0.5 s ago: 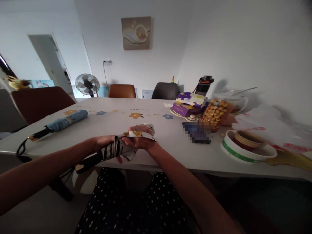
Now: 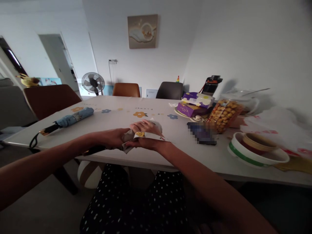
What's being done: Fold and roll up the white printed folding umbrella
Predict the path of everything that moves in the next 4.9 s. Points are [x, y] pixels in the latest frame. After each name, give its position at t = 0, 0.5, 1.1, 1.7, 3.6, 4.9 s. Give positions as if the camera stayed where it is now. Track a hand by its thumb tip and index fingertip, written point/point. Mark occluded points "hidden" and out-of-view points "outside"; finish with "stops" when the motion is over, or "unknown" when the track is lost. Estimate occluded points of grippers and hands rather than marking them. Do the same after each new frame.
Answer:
white printed folding umbrella: [131, 139] [131, 138] [130, 150] [133, 172] [122, 224] [118, 168]
left hand: [130, 147]/[133, 141] [126, 133]/[134, 129] [123, 160]/[129, 149] [122, 169]/[130, 163] outside/[117, 223] [113, 172]/[112, 195]

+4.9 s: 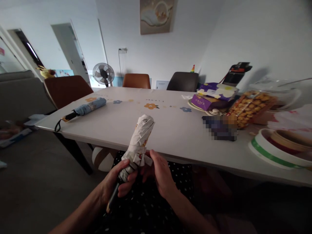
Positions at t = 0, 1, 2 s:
white printed folding umbrella: [134, 155] [139, 157] [137, 168]
left hand: [129, 158]/[129, 178] [141, 171]/[135, 151] [119, 183]/[124, 167]
right hand: [148, 150]/[142, 156] [147, 161]/[151, 150] [157, 169]/[154, 174]

